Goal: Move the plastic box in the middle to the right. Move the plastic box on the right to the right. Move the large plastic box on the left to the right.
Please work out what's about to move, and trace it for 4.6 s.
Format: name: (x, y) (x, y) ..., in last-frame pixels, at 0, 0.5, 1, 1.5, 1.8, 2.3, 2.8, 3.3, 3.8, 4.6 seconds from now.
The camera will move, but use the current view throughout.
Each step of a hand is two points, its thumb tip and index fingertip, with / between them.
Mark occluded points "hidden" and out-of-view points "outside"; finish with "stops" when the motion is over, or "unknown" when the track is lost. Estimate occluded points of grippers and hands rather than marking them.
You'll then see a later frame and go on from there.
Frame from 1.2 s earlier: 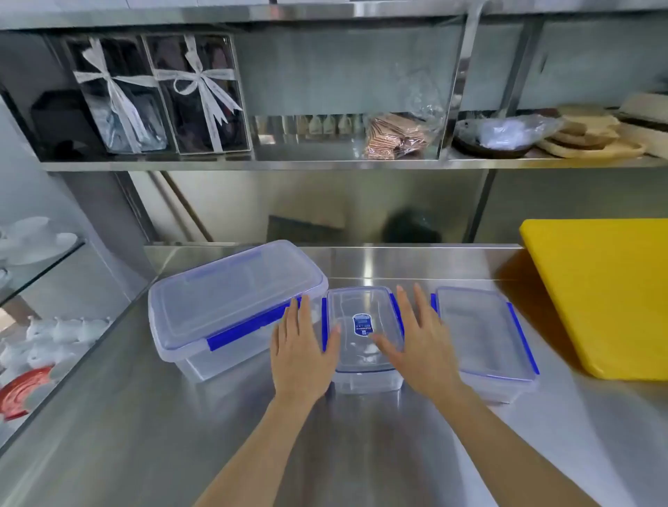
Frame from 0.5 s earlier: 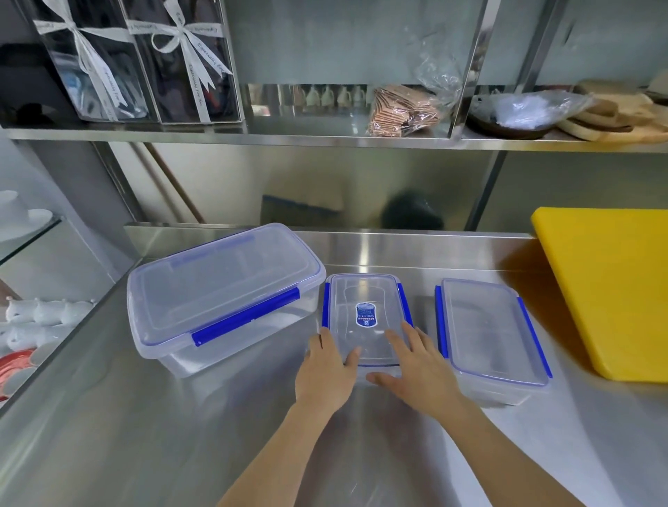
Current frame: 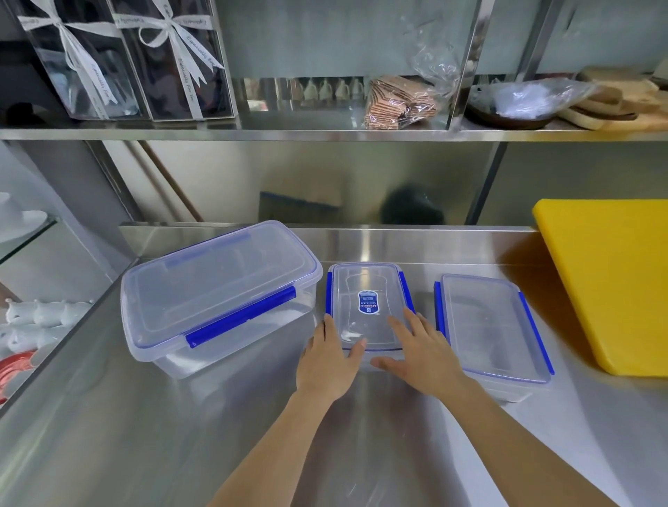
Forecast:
small plain clear plastic box with blue clips: (492, 335) (492, 335) (488, 324) (488, 312) (482, 313) (494, 315) stops
large clear plastic box with blue clips: (221, 295) (221, 295) (221, 295) (221, 295) (221, 295) (221, 295) (228, 293) (222, 302) (238, 306) (199, 305)
left hand: (364, 336)/(329, 310) (466, 357)/(453, 326) (480, 360)/(464, 329) (488, 349)/(474, 318) (462, 323)/(447, 295) (242, 268)/(229, 252) (166, 264)/(153, 258) (178, 290)/(160, 297) (202, 289)/(205, 289) (169, 300)/(172, 282)
right hand: (371, 354)/(389, 311) (487, 329)/(510, 317) (505, 342)/(528, 318) (514, 322)/(525, 301) (498, 299)/(521, 278) (297, 305)/(310, 272) (235, 302)/(268, 274) (251, 284)/(286, 256) (277, 278)/(305, 264) (233, 303)/(273, 279)

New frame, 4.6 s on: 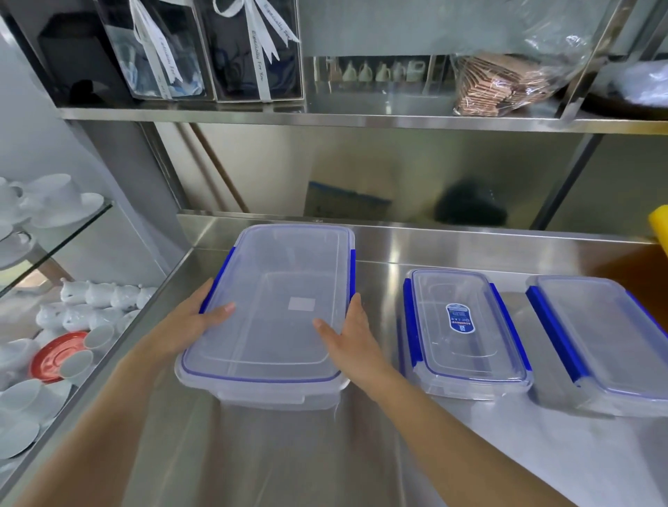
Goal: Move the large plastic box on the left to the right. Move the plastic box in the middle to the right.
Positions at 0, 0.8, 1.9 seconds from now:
large clear plastic box with blue clips: (277, 312) (251, 310) (251, 310)
left hand: (243, 304)/(243, 282) (372, 252)/(367, 231) (534, 351)/(520, 325)
right hand: (316, 313)/(354, 285) (443, 298)/(444, 289) (570, 331)/(585, 319)

